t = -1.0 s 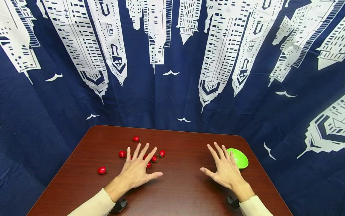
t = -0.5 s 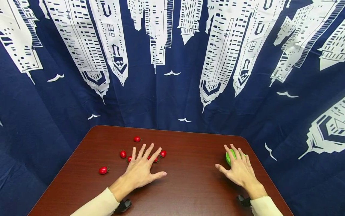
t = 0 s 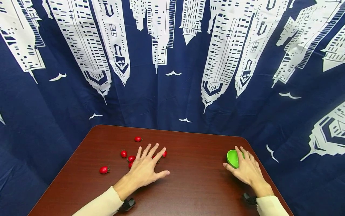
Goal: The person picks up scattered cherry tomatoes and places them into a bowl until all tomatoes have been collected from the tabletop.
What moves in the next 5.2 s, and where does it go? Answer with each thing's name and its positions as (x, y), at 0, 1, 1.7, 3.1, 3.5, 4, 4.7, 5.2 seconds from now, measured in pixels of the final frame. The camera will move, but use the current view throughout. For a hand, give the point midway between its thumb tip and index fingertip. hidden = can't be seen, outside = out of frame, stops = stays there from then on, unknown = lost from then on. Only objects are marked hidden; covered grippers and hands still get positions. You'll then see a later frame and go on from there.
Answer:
green bowl: (237, 159) (237, 160) (228, 161) (208, 163) (204, 164) (200, 165) (193, 166) (188, 167)
left hand: (171, 160) (172, 159) (176, 160) (196, 165) (198, 169) (195, 171) (188, 173) (182, 173)
right hand: (233, 154) (242, 159) (232, 161) (211, 163) (207, 165) (203, 166) (197, 167) (192, 167)

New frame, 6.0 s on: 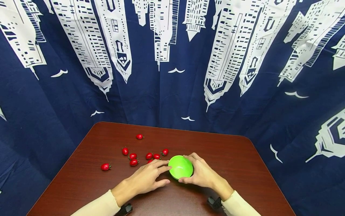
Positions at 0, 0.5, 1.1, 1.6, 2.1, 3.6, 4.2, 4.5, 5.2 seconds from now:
red cherry tomato: (105, 167) (105, 167) (105, 167) (105, 167) (105, 167) (105, 167) (108, 165) (113, 163) (122, 160)
left hand: (174, 175) (172, 175) (172, 174) (166, 170) (150, 163) (117, 165) (118, 166) (121, 165) (130, 160)

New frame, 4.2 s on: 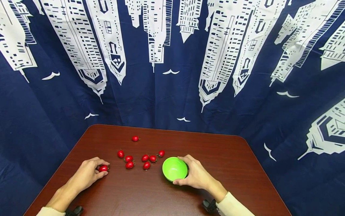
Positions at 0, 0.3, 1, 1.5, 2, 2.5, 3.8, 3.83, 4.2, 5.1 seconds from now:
red cherry tomato: (103, 169) (108, 167) (117, 163) (128, 159) (141, 157) (153, 155) (174, 159) (174, 159) (175, 162) (178, 171)
left hand: (113, 169) (117, 168) (126, 163) (137, 160) (149, 158) (161, 157) (181, 161) (181, 161) (182, 161) (176, 157)

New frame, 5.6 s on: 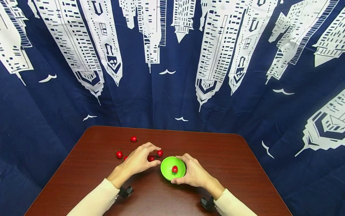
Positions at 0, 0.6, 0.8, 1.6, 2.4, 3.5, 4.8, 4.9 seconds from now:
red cherry tomato: (119, 155) (119, 155) (119, 155) (119, 155) (119, 155) (119, 155) (124, 151) (125, 150)
left hand: (164, 156) (151, 157) (146, 157) (129, 155) (127, 155) (124, 157) (129, 152) (131, 151)

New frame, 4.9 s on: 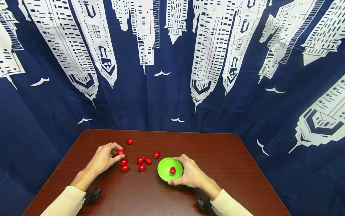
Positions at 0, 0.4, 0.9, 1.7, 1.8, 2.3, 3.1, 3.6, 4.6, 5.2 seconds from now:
red cherry tomato: (121, 152) (127, 152) (137, 151) (153, 155) (155, 155) (164, 159) (167, 160) (167, 174) stops
left hand: (127, 154) (134, 152) (143, 153) (159, 157) (161, 158) (169, 161) (172, 162) (173, 158) (163, 152) (151, 145)

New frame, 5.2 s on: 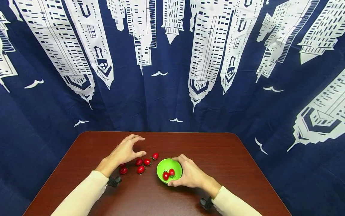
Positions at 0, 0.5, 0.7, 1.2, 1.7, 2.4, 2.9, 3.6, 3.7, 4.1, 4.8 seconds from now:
red cherry tomato: (127, 143) (127, 143) (127, 143) (129, 145) (128, 146) (130, 146) (133, 146) (143, 146) (145, 147) (151, 150) (160, 157)
left hand: (149, 146) (140, 144) (139, 144) (137, 148) (135, 149) (137, 147) (141, 147) (150, 147) (152, 148) (158, 150) (167, 158)

